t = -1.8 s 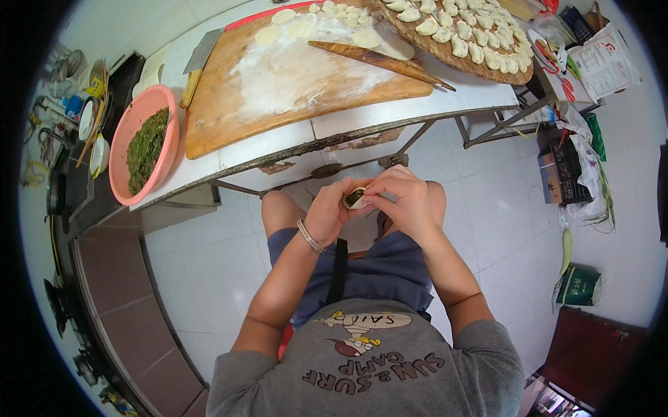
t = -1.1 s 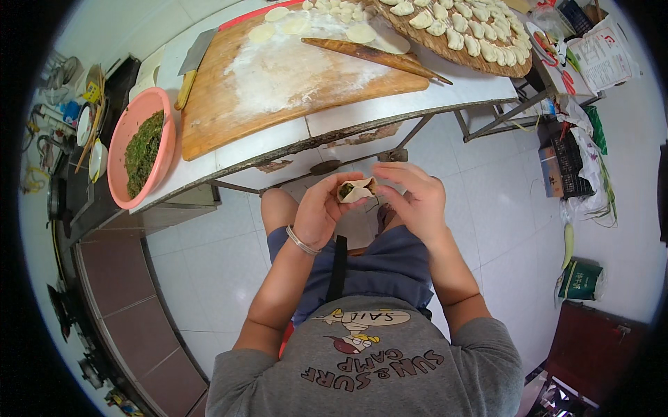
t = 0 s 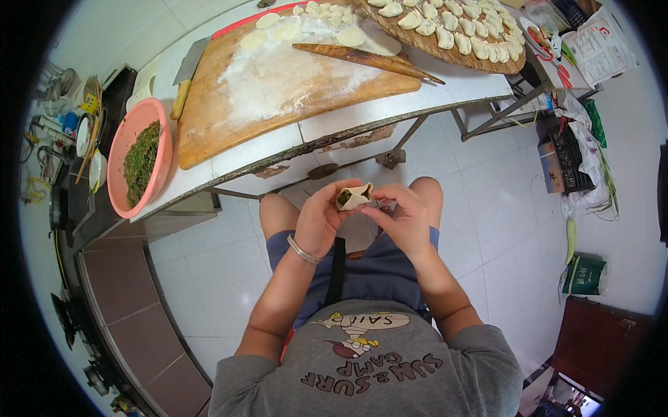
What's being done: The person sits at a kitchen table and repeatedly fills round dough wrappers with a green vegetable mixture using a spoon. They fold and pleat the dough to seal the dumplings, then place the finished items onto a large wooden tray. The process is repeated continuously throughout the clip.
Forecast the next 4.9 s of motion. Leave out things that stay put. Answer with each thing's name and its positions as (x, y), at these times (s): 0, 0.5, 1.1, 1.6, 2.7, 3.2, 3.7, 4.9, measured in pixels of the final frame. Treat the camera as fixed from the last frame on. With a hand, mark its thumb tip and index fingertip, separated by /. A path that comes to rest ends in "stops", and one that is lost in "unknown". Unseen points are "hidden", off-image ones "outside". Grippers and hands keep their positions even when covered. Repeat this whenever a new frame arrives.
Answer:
left hand: (331, 184)/(358, 183) (336, 187)/(363, 187) (338, 188)/(362, 187) (343, 190)/(366, 190) (351, 191)/(372, 193) (348, 188)/(368, 189) (330, 184)/(367, 179) (350, 197)/(372, 188)

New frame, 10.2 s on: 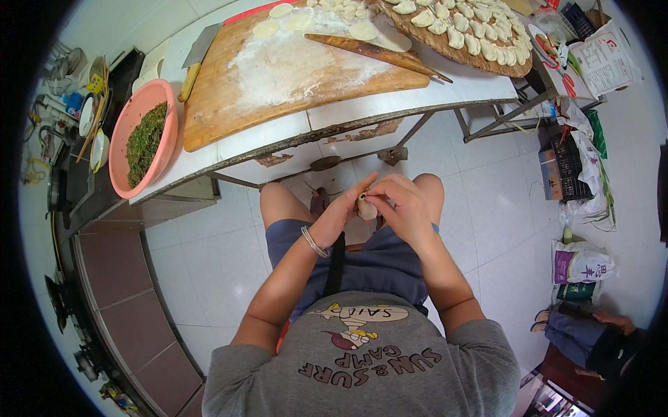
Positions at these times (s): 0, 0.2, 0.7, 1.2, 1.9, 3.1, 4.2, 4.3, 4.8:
dumpling with green filling: (366, 206) (366, 207) (367, 203) (369, 207) (367, 206) (366, 199) (365, 192) (359, 187) (357, 184)
left hand: (352, 187)/(374, 176) (352, 186)/(376, 177) (347, 182)/(380, 182) (351, 184)/(380, 183) (353, 184)/(381, 182) (342, 176)/(378, 176) (336, 170)/(373, 169) (326, 166)/(367, 165) (321, 166)/(362, 162)
right hand: (371, 200)/(374, 193) (371, 199)/(375, 193) (373, 193)/(372, 183) (373, 196)/(372, 189) (372, 198)/(373, 192) (378, 188)/(379, 181) (373, 182)/(377, 180) (378, 183)/(382, 182) (380, 189)/(385, 190)

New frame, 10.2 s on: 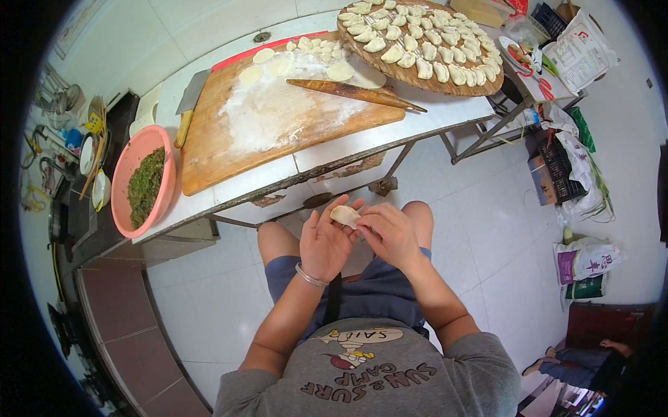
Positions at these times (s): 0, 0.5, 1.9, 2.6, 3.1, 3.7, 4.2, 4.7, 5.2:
dumpling with green filling: (345, 217) (345, 218) (349, 218) (352, 220) (355, 223) stops
left hand: (313, 210)/(348, 196) (313, 211)/(347, 197) (320, 210)/(352, 197) (332, 211)/(357, 198) (336, 213)/(359, 201) (339, 214)/(362, 202) (343, 215)/(362, 204) (354, 220)/(366, 205) (342, 213)/(365, 205)
right hand: (363, 227)/(363, 221) (362, 228)/(363, 222) (375, 225)/(369, 217) (375, 227)/(371, 222) (373, 228)/(372, 223) (377, 222)/(374, 216) (375, 230)/(369, 222) (373, 227)/(374, 222) (381, 223)/(376, 216)

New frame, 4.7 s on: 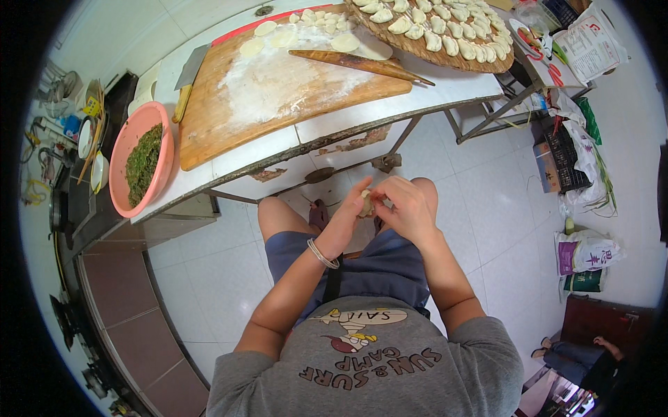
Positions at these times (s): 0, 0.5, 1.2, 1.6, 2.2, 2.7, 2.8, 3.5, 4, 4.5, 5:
dumpling with green filling: (365, 203) (362, 199) (364, 204) (364, 206) (365, 209) (365, 209) (364, 207) (360, 197) (364, 200) (394, 132) (425, 39)
left hand: (357, 194)/(370, 178) (346, 186)/(369, 178) (355, 189)/(373, 182) (351, 186)/(380, 185) (355, 188)/(381, 194) (354, 186)/(380, 189) (352, 184)/(380, 188) (332, 179)/(367, 177) (338, 183)/(370, 177) (373, 120)/(395, 118) (406, 23)/(421, 38)
right hand: (378, 201)/(379, 196) (386, 197)/(381, 189) (381, 201)/(380, 194) (383, 199)/(379, 193) (382, 200)/(379, 194) (383, 201)/(378, 194) (382, 201)/(377, 191) (386, 191)/(384, 180) (372, 202)/(376, 185) (386, 140)/(398, 118) (418, 41)/(426, 29)

